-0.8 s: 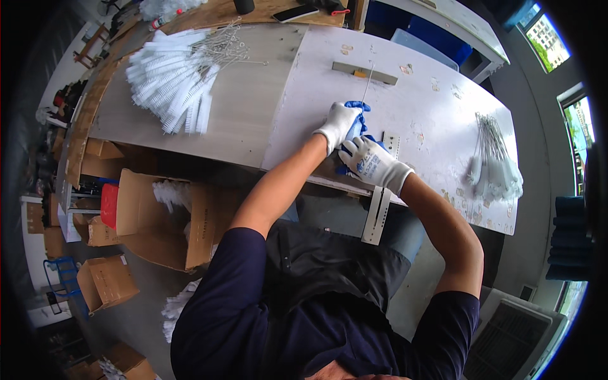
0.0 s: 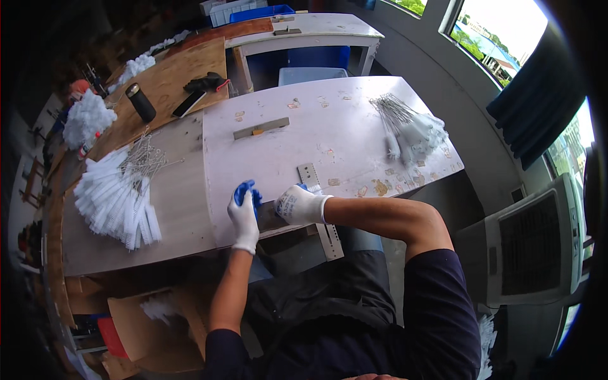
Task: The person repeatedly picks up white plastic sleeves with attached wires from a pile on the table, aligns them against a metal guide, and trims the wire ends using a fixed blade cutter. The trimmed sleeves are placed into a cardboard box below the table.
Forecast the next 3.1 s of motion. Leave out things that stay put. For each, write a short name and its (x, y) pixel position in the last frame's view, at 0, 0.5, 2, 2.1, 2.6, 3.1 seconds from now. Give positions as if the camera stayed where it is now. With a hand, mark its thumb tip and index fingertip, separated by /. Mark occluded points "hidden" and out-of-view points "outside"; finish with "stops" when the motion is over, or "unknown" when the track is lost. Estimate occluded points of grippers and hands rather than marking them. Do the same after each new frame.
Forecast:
white bristle brush with wire handle: (304, 210) (325, 240) (243, 211) (248, 212) (275, 183) (260, 187)
left hand: (252, 191)/(256, 184) (298, 223)/(309, 222) (223, 200)/(228, 192) (223, 193)/(227, 186) (281, 164)/(287, 164) (180, 190)/(171, 185)
right hand: (289, 213)/(288, 210) (283, 213)/(285, 210) (274, 222)/(281, 211) (273, 223)/(280, 212) (275, 221)/(282, 215) (281, 214)/(284, 202)

